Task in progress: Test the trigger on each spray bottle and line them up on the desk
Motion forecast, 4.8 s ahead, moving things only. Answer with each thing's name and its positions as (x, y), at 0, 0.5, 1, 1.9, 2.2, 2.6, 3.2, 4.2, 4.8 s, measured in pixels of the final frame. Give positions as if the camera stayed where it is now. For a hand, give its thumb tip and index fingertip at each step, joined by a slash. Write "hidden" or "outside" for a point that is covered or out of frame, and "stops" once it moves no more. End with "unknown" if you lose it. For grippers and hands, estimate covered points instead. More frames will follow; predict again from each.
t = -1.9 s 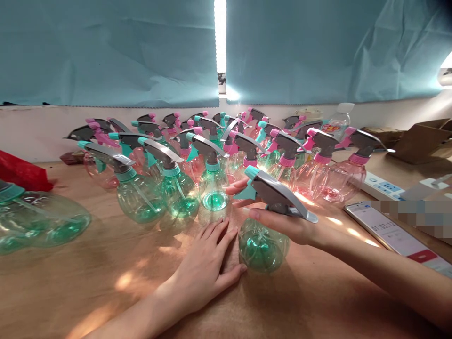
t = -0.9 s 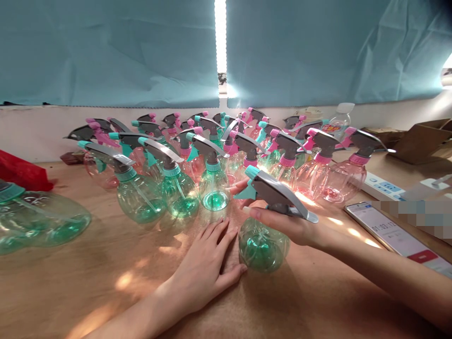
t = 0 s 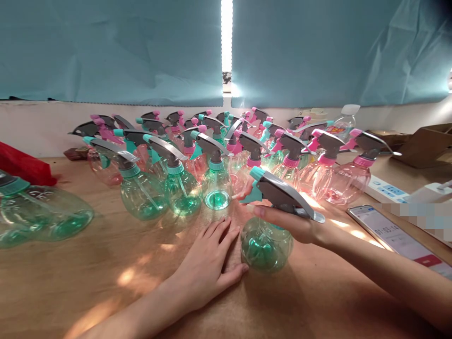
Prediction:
green spray bottle with grey and teal trigger: (267, 230) (271, 232) (268, 231) (268, 231) (268, 231) (268, 230) (270, 229) (259, 236) (139, 295)
left hand: (245, 268)/(241, 231) (245, 268)/(241, 232) (246, 267)/(242, 234) (246, 267)/(243, 233) (246, 267)/(242, 233) (245, 266)/(243, 232) (244, 264)/(243, 229) (255, 273)/(244, 222) (161, 311)/(140, 253)
right hand: (250, 210)/(243, 202) (254, 215)/(252, 214) (251, 216)/(235, 193) (251, 218)/(234, 190) (250, 218)/(234, 190) (250, 217)/(235, 191) (248, 207)/(245, 206) (238, 216)/(226, 188) (19, 332)/(55, 257)

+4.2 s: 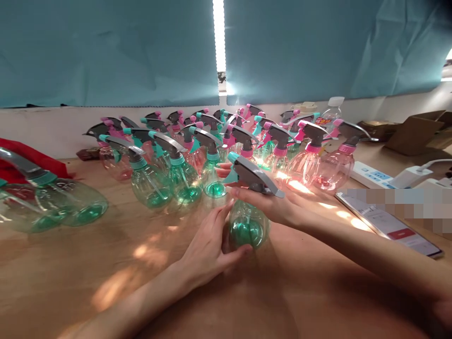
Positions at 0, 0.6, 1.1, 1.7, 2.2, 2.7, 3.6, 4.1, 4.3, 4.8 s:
green spray bottle with grey and teal trigger: (249, 213) (157, 252) (101, 216) (115, 196) (111, 195) (110, 190) stops
green spray bottle with grey and teal trigger: (148, 179) (148, 179) (148, 179) (145, 183) (138, 193) (169, 232) (281, 224) (264, 212) (260, 208) (263, 209)
left hand: (246, 244)/(237, 204) (169, 269)/(150, 226) (101, 226)/(81, 211) (117, 202)/(91, 189) (114, 202)/(90, 184) (173, 263)/(155, 217) (302, 258)/(277, 198) (252, 255)/(244, 208) (244, 256)/(239, 211) (242, 254)/(241, 216)
right hand: (227, 192)/(217, 171) (75, 263)/(90, 221) (102, 171)/(109, 153) (122, 158)/(127, 151) (110, 171)/(113, 160) (122, 205)/(135, 187) (270, 202)/(258, 190) (245, 188)/(241, 183) (242, 186)/(240, 183) (245, 188)/(253, 191)

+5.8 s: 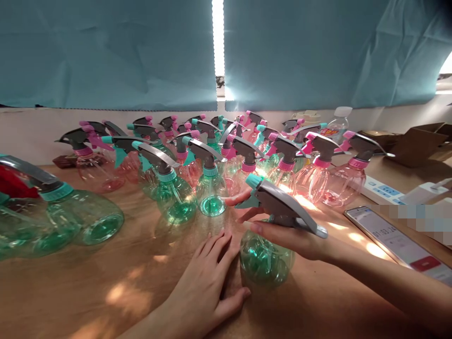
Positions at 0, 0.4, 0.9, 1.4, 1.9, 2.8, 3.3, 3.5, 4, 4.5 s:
right hand: (248, 227)/(228, 200) (249, 227)/(231, 201) (249, 226)/(230, 202) (248, 228)/(232, 208) (248, 228)/(233, 207) (258, 230)/(241, 215) (258, 228)/(233, 201) (261, 227)/(234, 202) (261, 227)/(235, 199) (262, 225)/(229, 202)

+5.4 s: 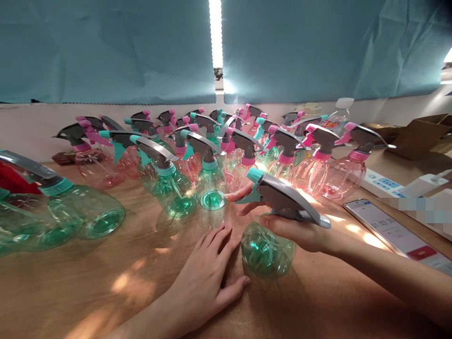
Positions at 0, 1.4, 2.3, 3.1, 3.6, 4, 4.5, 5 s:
right hand: (262, 221)/(229, 193) (260, 216)/(232, 202) (259, 214)/(237, 191) (259, 216)/(248, 216) (260, 217)/(241, 199) (263, 215)/(250, 209) (267, 219)/(249, 211) (254, 212)/(242, 192)

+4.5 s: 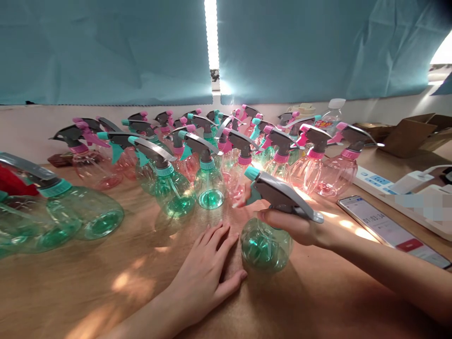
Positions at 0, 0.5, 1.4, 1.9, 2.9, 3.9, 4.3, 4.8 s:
green spray bottle with grey and teal trigger: (267, 230) (266, 229) (261, 227) (261, 227) (269, 227) (94, 267) (117, 218) (128, 199)
right hand: (262, 216)/(245, 208) (250, 209)/(238, 190) (249, 216)/(237, 212) (248, 213)/(225, 187) (257, 214)/(242, 197) (78, 289)/(107, 213) (146, 171)/(148, 158) (155, 160)/(158, 151)

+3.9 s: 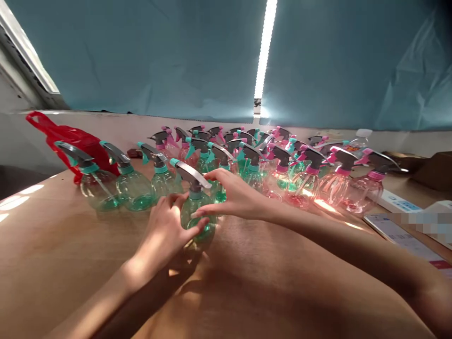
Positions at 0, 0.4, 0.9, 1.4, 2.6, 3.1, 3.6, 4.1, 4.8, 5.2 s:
green spray bottle with grey and teal trigger: (198, 209) (192, 191) (195, 181) (197, 177) stops
green spray bottle with grey and teal trigger: (226, 167) (226, 167) (223, 181) (223, 187) (318, 225) (312, 214) (314, 213) stops
right hand: (196, 216)/(202, 182) (223, 160)/(223, 153) (222, 156)/(222, 150) (222, 158)/(222, 158) (311, 202)/(301, 187) (305, 195)/(295, 187) unknown

